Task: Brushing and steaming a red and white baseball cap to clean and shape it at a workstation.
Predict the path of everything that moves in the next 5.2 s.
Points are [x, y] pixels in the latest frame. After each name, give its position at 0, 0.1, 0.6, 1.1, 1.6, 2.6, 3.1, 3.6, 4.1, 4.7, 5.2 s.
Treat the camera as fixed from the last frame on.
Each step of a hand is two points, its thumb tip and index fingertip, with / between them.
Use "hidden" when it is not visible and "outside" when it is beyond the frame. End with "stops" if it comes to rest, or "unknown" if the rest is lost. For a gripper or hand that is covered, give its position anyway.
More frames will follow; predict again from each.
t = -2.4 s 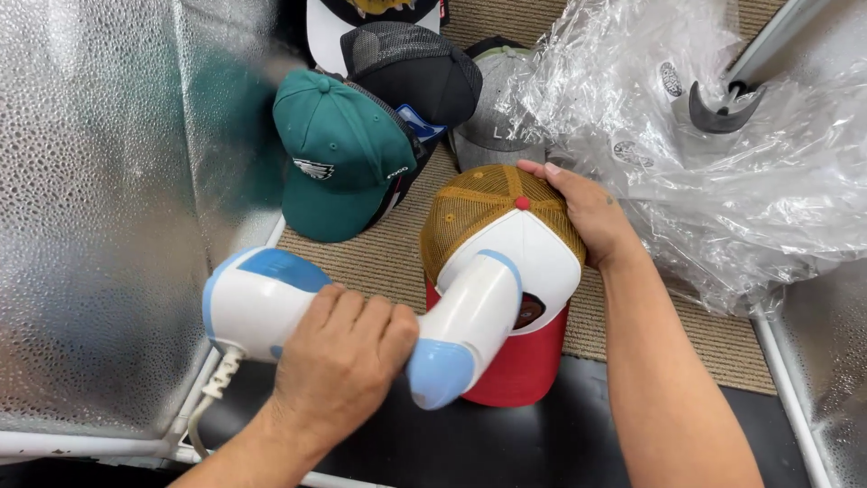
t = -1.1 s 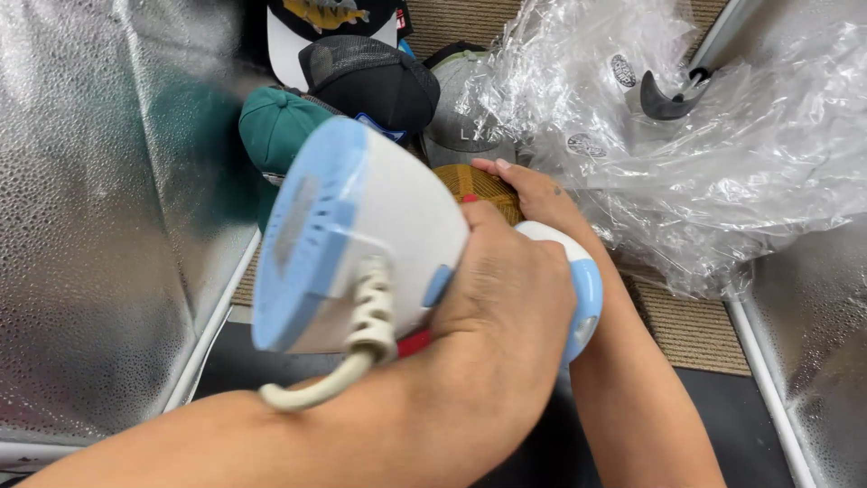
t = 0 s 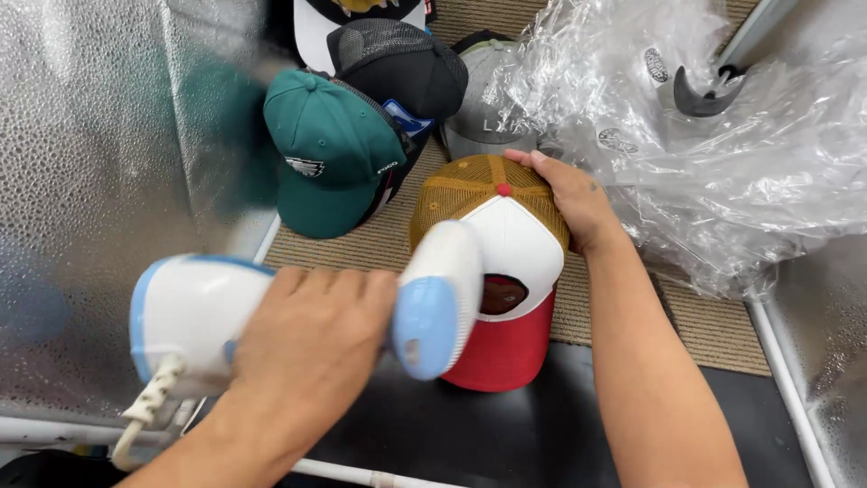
white and blue handheld steamer: [312, 319] [278, 335] [348, 402] [323, 379] [349, 393] [374, 255] [291, 191] [248, 181] [248, 189] stops
red, white and tan mesh cap: [493, 271] [494, 268] [501, 269] [503, 270] [502, 265] [507, 273] [514, 275] [514, 275] [506, 269] [481, 283] [492, 286]
left hand: [370, 308]/[372, 309] [348, 347]/[333, 324] [397, 429]/[382, 383] [374, 387]/[353, 356] [394, 382]/[399, 379] [405, 266]/[392, 231] [313, 207]/[267, 198] [283, 205]/[231, 203] [448, 246]/[417, 211] [435, 283]/[395, 255] [419, 321]/[395, 290]
right hand: [532, 154]/[503, 154] [533, 152]/[505, 155] [565, 295]/[561, 273] [553, 306]/[558, 290] [558, 304]/[562, 293] [583, 229]/[573, 206] [623, 276]/[625, 273] [723, 385]/[758, 381] [571, 234]/[588, 196] [617, 277]/[643, 256] [629, 316]/[650, 257]

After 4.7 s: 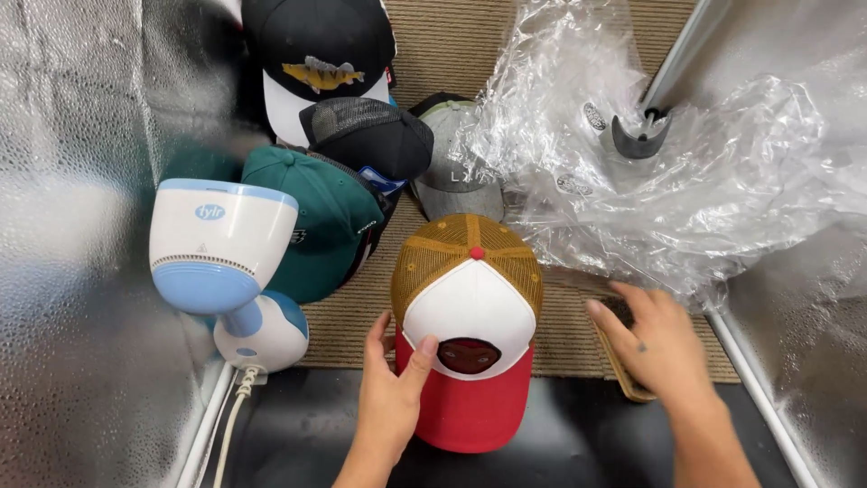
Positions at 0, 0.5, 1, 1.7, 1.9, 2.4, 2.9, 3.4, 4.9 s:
wooden bristle brush: [625, 350] [621, 351] [599, 265] [483, 219] [498, 208] [516, 228] [521, 235] [526, 243] [558, 282]
left hand: [429, 339]/[383, 313] [414, 376]/[385, 346] [401, 345]/[389, 342] [420, 354]/[395, 323] [416, 356]/[395, 325] [415, 353]/[401, 321] [413, 357]/[401, 324] stops
right hand: [592, 309]/[610, 286] [608, 344]/[617, 287] [636, 287]/[646, 286] [502, 250]/[491, 226] [502, 224]/[496, 208] [523, 218]/[518, 211] [521, 220]/[514, 218] [522, 223]/[526, 242] [574, 288]/[564, 271]

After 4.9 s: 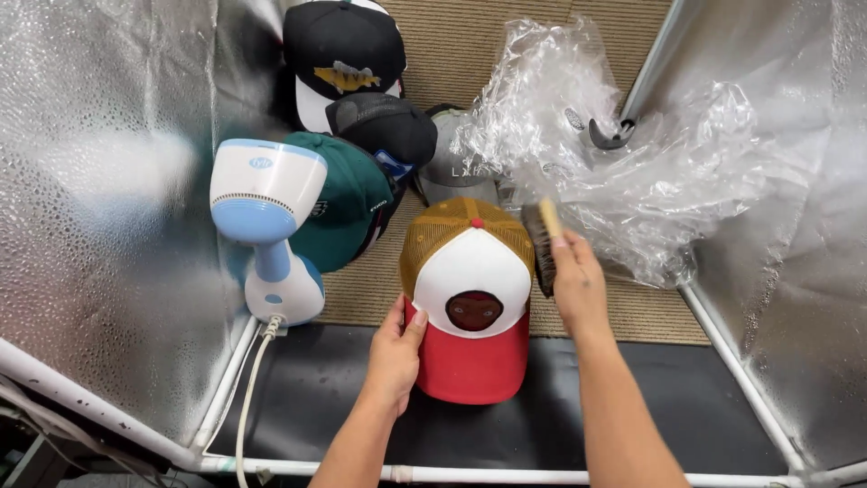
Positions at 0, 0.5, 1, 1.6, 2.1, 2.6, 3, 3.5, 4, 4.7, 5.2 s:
wooden bristle brush: [545, 244] [526, 229] [454, 189] [515, 231] [491, 196] [460, 191] [387, 240] [417, 290] [422, 351] [445, 387] [483, 346]
left hand: [421, 308]/[406, 289] [457, 273]/[416, 218] [454, 208]/[443, 191] [506, 231]/[497, 206] [500, 206]/[491, 192] [466, 216]/[451, 207] [391, 256]/[374, 248] [416, 320]/[397, 284] [406, 376]/[409, 353] [416, 395]/[430, 376] [439, 358]/[463, 340]
right hand: [556, 243]/[549, 236] [537, 254]/[553, 224] [487, 261]/[527, 221] [509, 259]/[532, 235] [509, 262]/[537, 244] [516, 273]/[544, 255] [512, 275]/[541, 254] [460, 216]/[481, 218] [467, 217]/[485, 218] stops

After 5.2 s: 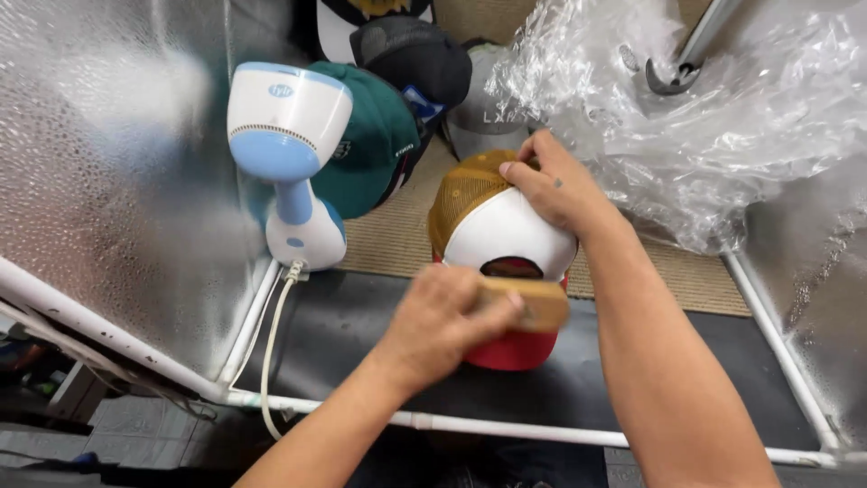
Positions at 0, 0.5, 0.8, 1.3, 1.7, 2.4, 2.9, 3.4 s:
wooden bristle brush: [515, 304] [423, 223] [463, 194] [501, 205] [479, 182] [569, 181] [572, 174] [547, 219]
left hand: [467, 313]/[494, 296] [431, 240]/[420, 229] [449, 223]/[436, 190] [490, 235]/[484, 192] [525, 276]/[503, 233] [531, 280]/[511, 235] [465, 206]/[459, 191] [455, 192]/[465, 175]
right hand: [504, 168]/[520, 167] [504, 169]/[519, 167] [513, 160]/[518, 170] [504, 230]/[527, 178] [502, 196]/[495, 171] [550, 168]/[560, 188] [577, 178]/[569, 167] [566, 262]/[573, 223]

